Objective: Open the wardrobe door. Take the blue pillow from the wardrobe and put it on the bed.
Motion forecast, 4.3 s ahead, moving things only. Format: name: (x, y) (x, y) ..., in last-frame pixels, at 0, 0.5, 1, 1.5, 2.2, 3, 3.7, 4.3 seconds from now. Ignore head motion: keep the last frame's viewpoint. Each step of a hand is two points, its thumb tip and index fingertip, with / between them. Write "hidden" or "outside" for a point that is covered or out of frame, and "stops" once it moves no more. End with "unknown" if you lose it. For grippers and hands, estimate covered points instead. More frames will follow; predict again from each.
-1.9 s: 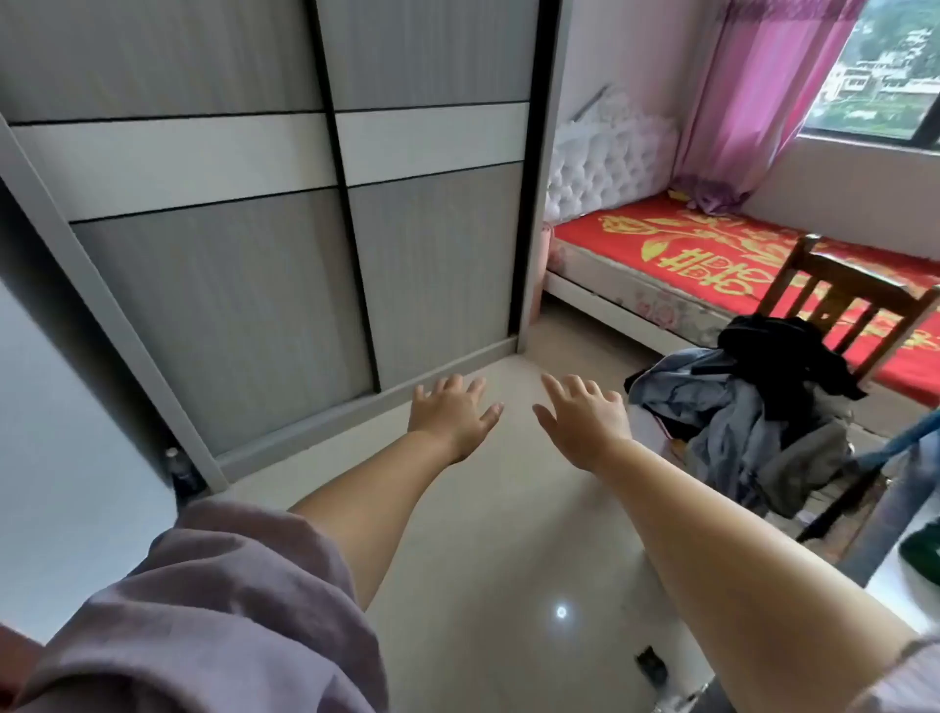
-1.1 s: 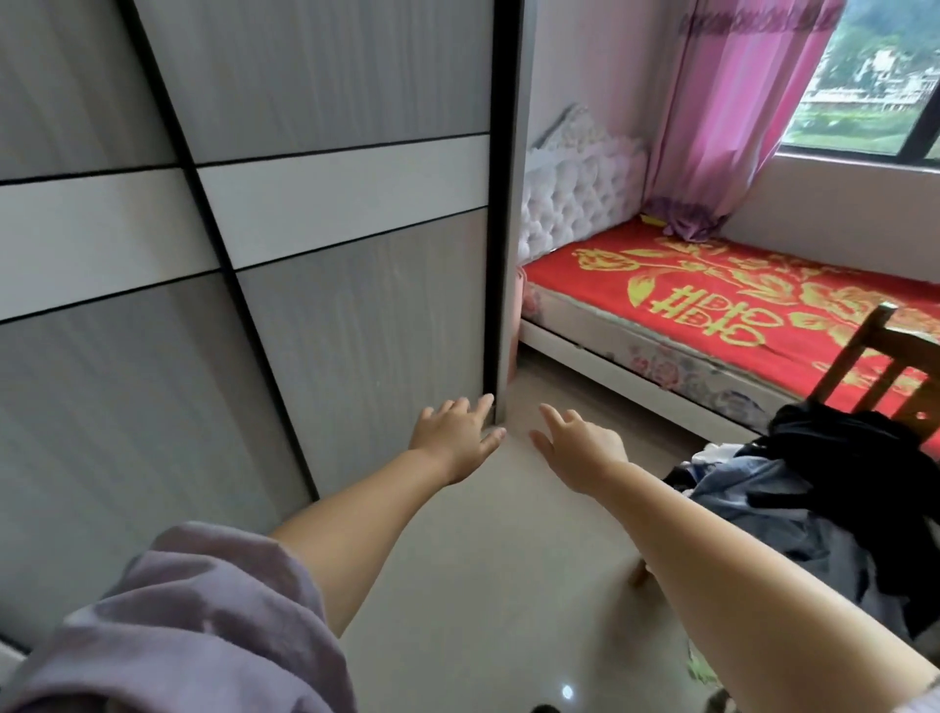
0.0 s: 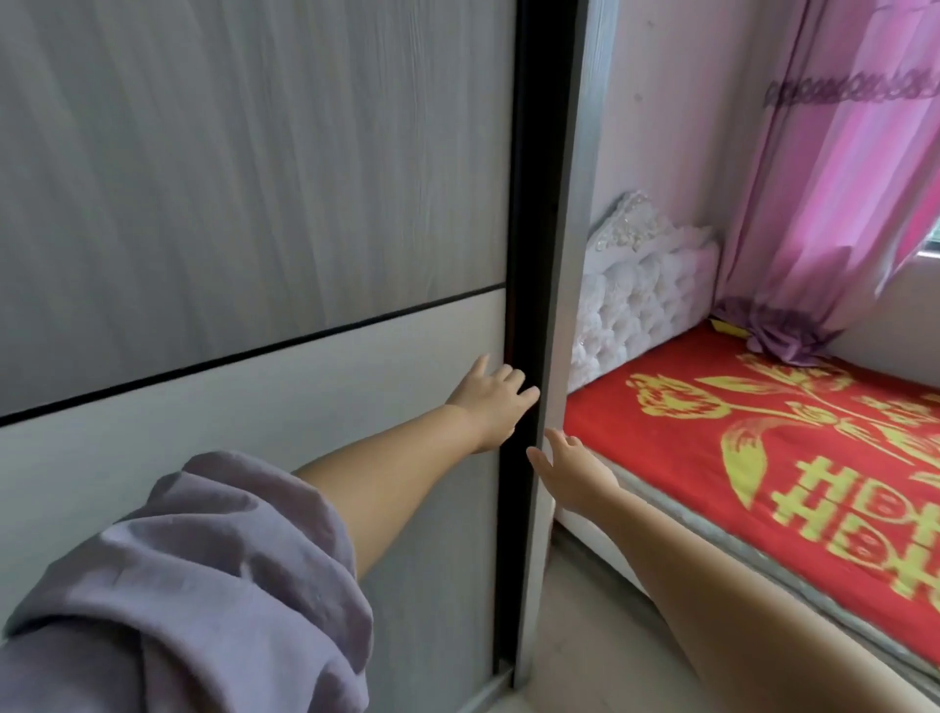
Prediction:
gray sliding wardrobe door with white stripe: (257, 412) (311, 381) (257, 418) (51, 491) outside hidden outside hidden
left hand: (509, 412)/(530, 380) (498, 353)/(488, 353) (470, 371)/(464, 373) (343, 426)/(332, 421) outside outside (302, 489)/(285, 488) (312, 505)/(308, 499)
right hand: (529, 446)/(546, 425) (492, 386)/(502, 388) (458, 395)/(467, 403) (327, 449)/(352, 455) (36, 582)/(86, 568) outside (346, 473)/(351, 461) (353, 489)/(358, 471)

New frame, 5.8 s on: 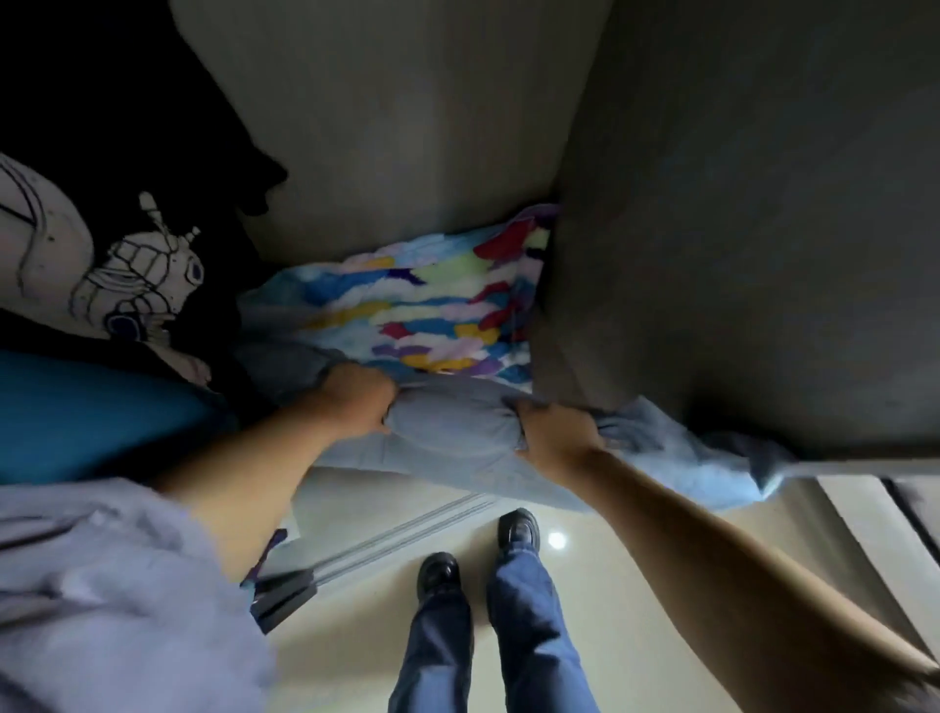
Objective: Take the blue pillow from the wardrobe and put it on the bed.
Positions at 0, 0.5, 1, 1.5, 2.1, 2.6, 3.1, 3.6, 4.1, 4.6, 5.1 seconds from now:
blue pillow: (477, 434) (778, 596) outside outside outside outside outside outside outside outside outside
left hand: (389, 413)/(373, 403) (743, 575)/(714, 526) outside outside outside outside outside outside outside outside outside
right hand: (514, 431)/(504, 399) outside outside outside outside outside outside outside outside outside outside

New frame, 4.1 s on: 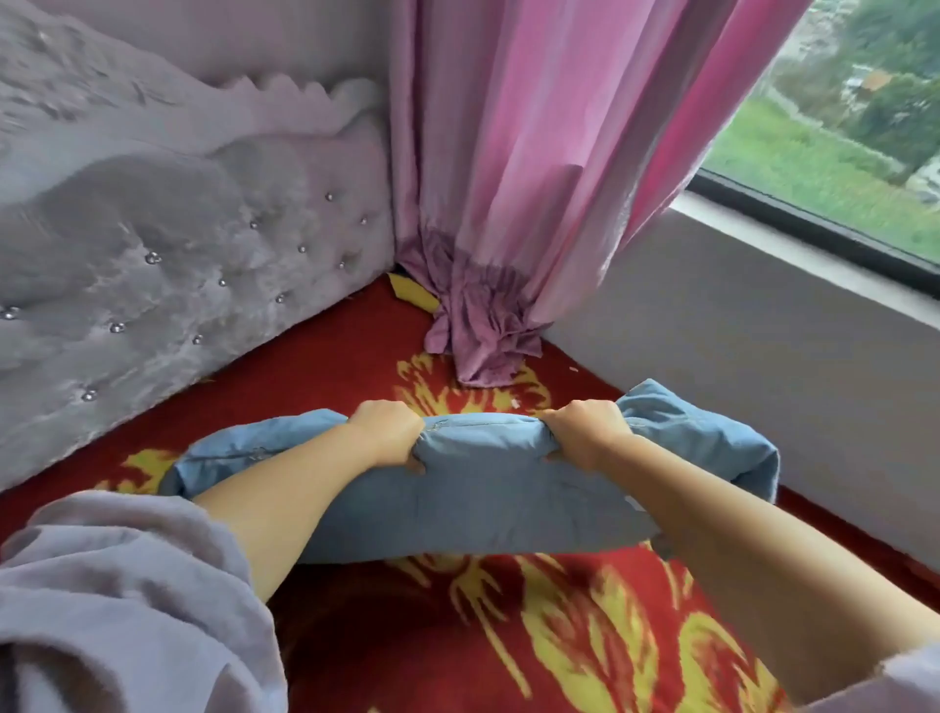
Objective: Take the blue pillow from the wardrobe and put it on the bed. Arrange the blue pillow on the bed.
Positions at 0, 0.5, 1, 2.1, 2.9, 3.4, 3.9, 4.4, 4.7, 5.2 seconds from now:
blue pillow: (482, 488) (549, 453) (421, 378) (382, 344) (407, 328) (389, 334) stops
left hand: (425, 469)/(403, 447) (502, 438)/(475, 421) (373, 366)/(349, 354) (351, 337)/(333, 340) (331, 364)/(291, 385) (338, 320)/(302, 311) (376, 209)/(362, 191) (322, 207)/(305, 189) (311, 162)/(296, 139) (436, 202)/(430, 183)
right hand: (542, 449)/(550, 428) (600, 410)/(604, 388) (455, 320)/(463, 304) (403, 300)/(393, 288) (430, 292)/(425, 278) (429, 276)/(421, 262) (422, 202)/(421, 206) (394, 185)/(389, 178) (386, 175)/(388, 167) (497, 197)/(502, 183)

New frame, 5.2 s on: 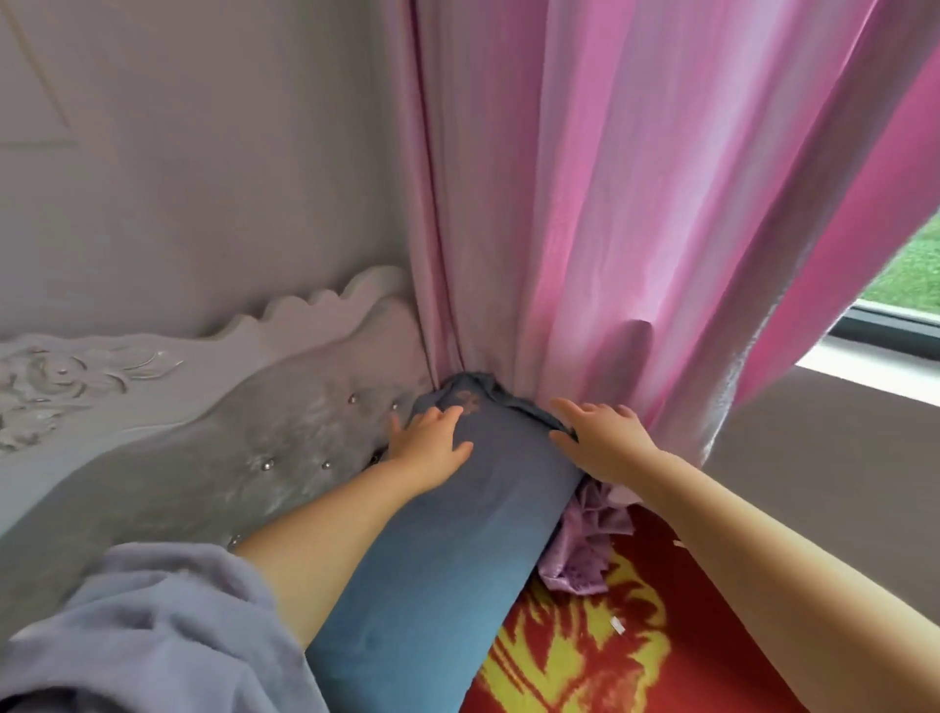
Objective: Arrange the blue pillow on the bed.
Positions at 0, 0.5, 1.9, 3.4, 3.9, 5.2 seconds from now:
left hand: (469, 439)/(457, 407) (557, 522)/(532, 485) (503, 699)/(498, 634) outside outside unknown
right hand: (551, 427)/(551, 396) (644, 506)/(628, 472) outside/(618, 676) outside outside unknown

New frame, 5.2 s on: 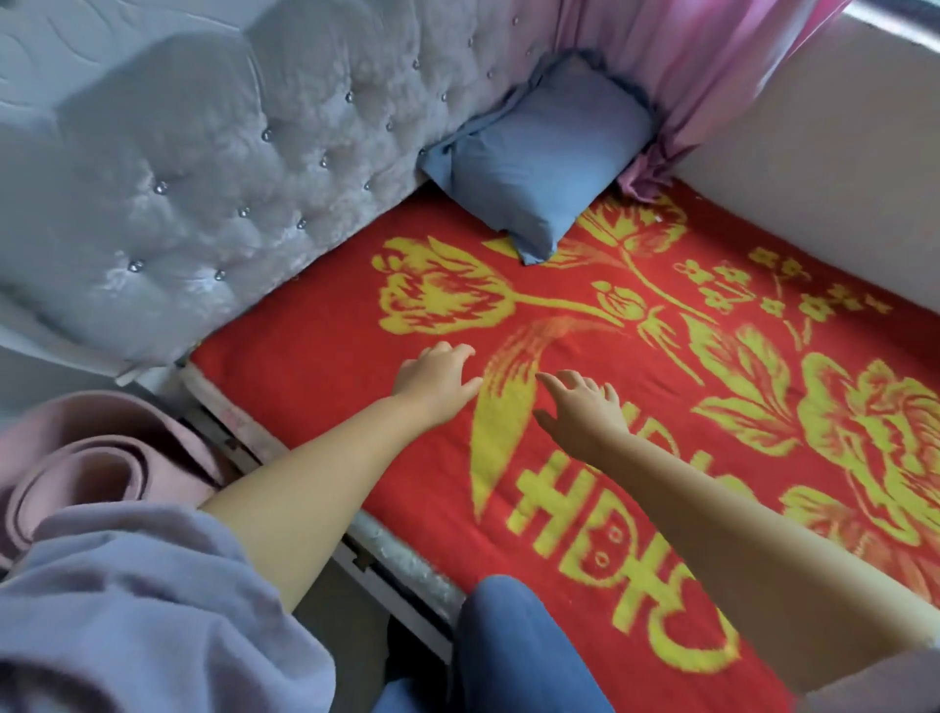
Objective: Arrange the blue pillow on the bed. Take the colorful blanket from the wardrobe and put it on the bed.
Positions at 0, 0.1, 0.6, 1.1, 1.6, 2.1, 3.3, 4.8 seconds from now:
left hand: (479, 374)/(470, 347) (460, 400)/(449, 371) outside/(163, 707) outside outside outside outside outside
right hand: (533, 407)/(538, 371) (518, 426)/(521, 386) (316, 676)/(302, 619) outside outside outside outside outside

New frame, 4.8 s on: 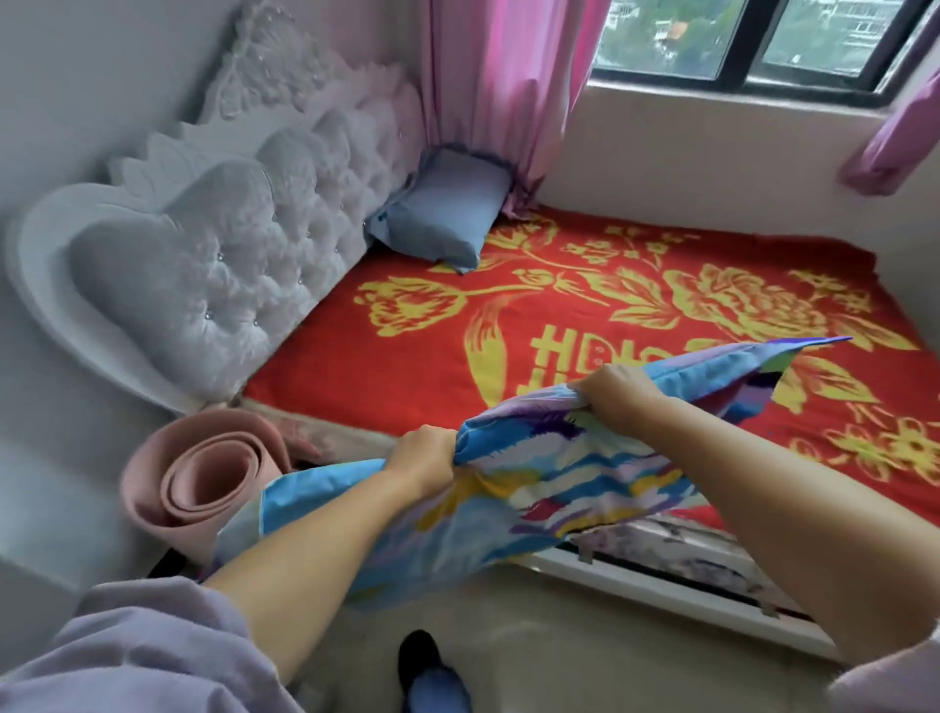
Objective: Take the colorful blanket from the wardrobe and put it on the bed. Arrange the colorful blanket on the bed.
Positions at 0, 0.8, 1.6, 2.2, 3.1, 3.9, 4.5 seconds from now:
colorful feather-patterned blanket (pillow): (514, 485) (465, 312) (429, 365) (392, 313) (382, 319) (391, 321) (391, 321)
left hand: (457, 462)/(456, 457) (452, 275)/(438, 277) (390, 328)/(370, 316) (342, 285)/(332, 290) (331, 302)/(320, 294) (414, 226)/(408, 215) (407, 234)/(388, 222)
right hand: (578, 404)/(581, 400) (503, 216)/(501, 224) (480, 362)/(497, 378) (447, 297)/(452, 291) (418, 321)/(435, 317) (460, 228)/(461, 212) (476, 226)/(466, 204)

